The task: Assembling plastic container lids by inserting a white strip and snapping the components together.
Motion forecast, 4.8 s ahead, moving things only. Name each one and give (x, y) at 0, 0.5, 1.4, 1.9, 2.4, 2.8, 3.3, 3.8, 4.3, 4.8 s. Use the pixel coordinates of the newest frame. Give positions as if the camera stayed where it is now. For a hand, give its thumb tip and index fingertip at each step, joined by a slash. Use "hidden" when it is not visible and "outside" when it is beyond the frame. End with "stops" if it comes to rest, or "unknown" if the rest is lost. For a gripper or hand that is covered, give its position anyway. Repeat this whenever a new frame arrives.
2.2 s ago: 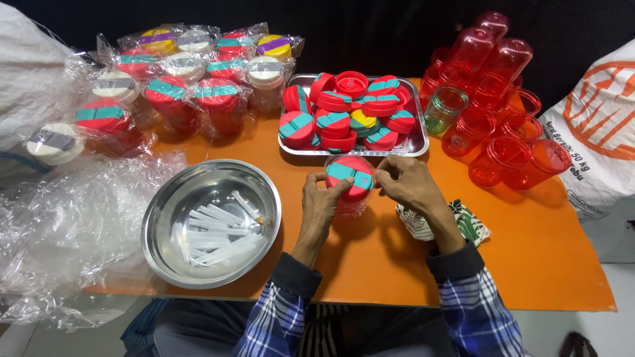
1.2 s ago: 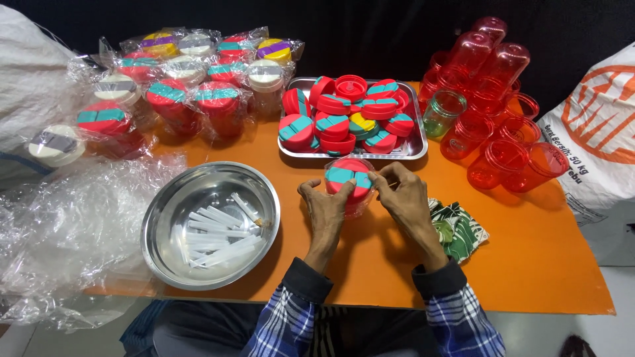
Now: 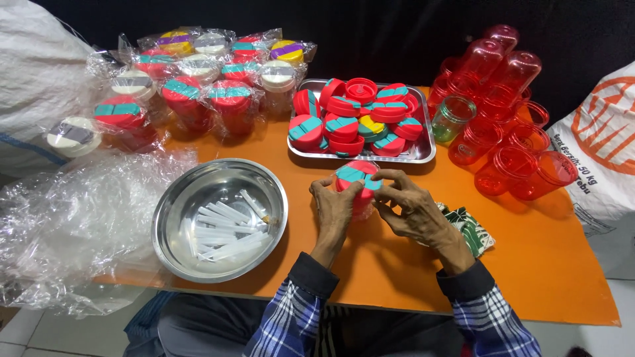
clear plastic bag: (359, 194) (355, 192) (354, 187) (357, 179) (354, 179) (358, 179) (359, 182) stops
left hand: (363, 183)/(329, 182) (339, 172)/(337, 175) (341, 152)/(336, 157) (340, 148)/(335, 151) (363, 220)/(314, 154) (372, 214)/(328, 165) (368, 219)/(337, 164) (355, 200)/(335, 157) (334, 174)/(335, 172) (356, 194)/(341, 154)
right hand: (377, 203)/(372, 204) (374, 200)/(376, 195) (366, 180)/(372, 155) (398, 151)/(388, 147) (358, 216)/(364, 158) (363, 212)/(365, 157) (365, 213)/(361, 164) (365, 215)/(359, 163) (387, 178)/(388, 177) (380, 211)/(393, 144)

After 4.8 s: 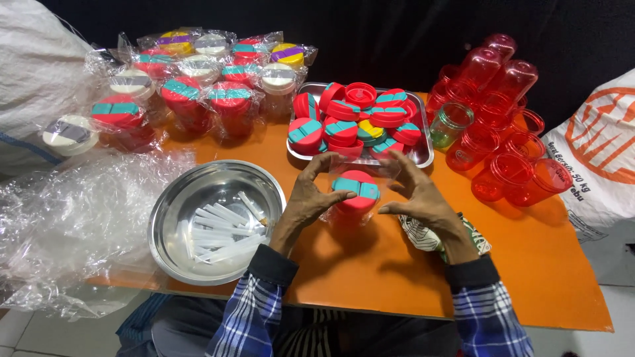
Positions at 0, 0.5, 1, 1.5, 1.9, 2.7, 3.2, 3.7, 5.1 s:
left hand: (356, 196)/(341, 157) (350, 186)/(342, 167) (343, 173)/(340, 174) (337, 169)/(333, 169) (333, 170)/(330, 172) (326, 176)/(316, 175) (329, 179)/(336, 171) (327, 179)/(333, 175) (345, 186)/(342, 181)
right hand: (379, 214)/(393, 147) (365, 203)/(372, 160) (373, 184)/(373, 176) (377, 174)/(379, 173) (379, 172)/(381, 175) (378, 172)/(390, 171) (379, 172)/(392, 172) (376, 174)/(389, 173) (380, 190)/(372, 180)

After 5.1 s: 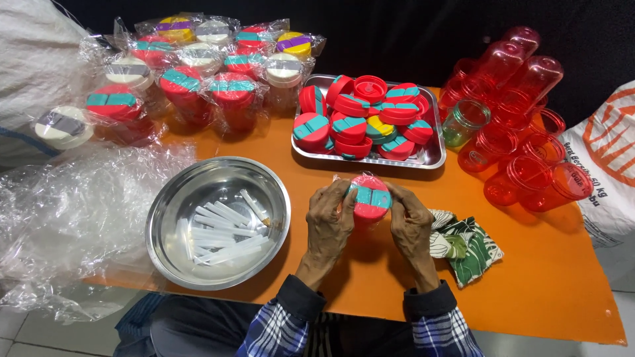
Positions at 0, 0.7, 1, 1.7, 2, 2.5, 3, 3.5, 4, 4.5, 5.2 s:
left hand: (356, 191)/(353, 185) (385, 220)/(348, 183) (382, 219)/(345, 175) (394, 225)/(351, 178) (386, 219)/(350, 179) (389, 220)/(351, 179) (393, 220)/(350, 182) (392, 218)/(350, 181) (392, 218)/(350, 181) (391, 216)/(350, 181) (399, 221)/(329, 169)
right hand: (393, 195)/(385, 185) (373, 225)/(388, 184) (374, 216)/(391, 188) (390, 232)/(388, 200) (394, 194)/(382, 192) (385, 183)/(386, 185) (379, 188)/(376, 191) (407, 171)/(381, 179) (370, 192)/(382, 165) (375, 185)/(381, 159) (392, 183)/(397, 174)

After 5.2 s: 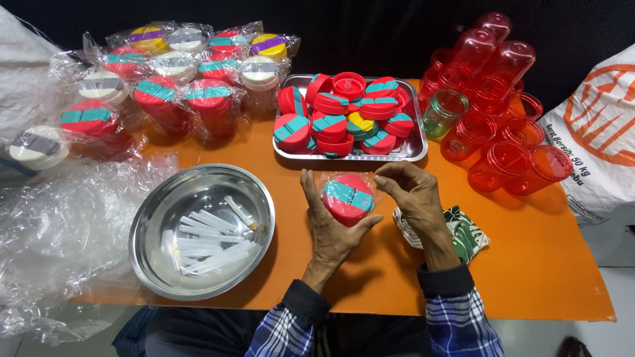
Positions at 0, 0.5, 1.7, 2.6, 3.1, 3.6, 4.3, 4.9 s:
left hand: (381, 216)/(308, 169) (333, 179)/(325, 167) (316, 169)/(307, 151) (328, 169)/(326, 177) (324, 179)/(319, 185) (325, 174)/(300, 161) (336, 177)/(329, 181) (365, 213)/(326, 181)
right hand: (372, 179)/(377, 169) (374, 189)/(399, 167) (406, 165)/(403, 155) (375, 176)/(381, 176) (377, 178)/(382, 179) (373, 180)/(381, 177) (370, 186)/(361, 178) (350, 216)/(365, 186)

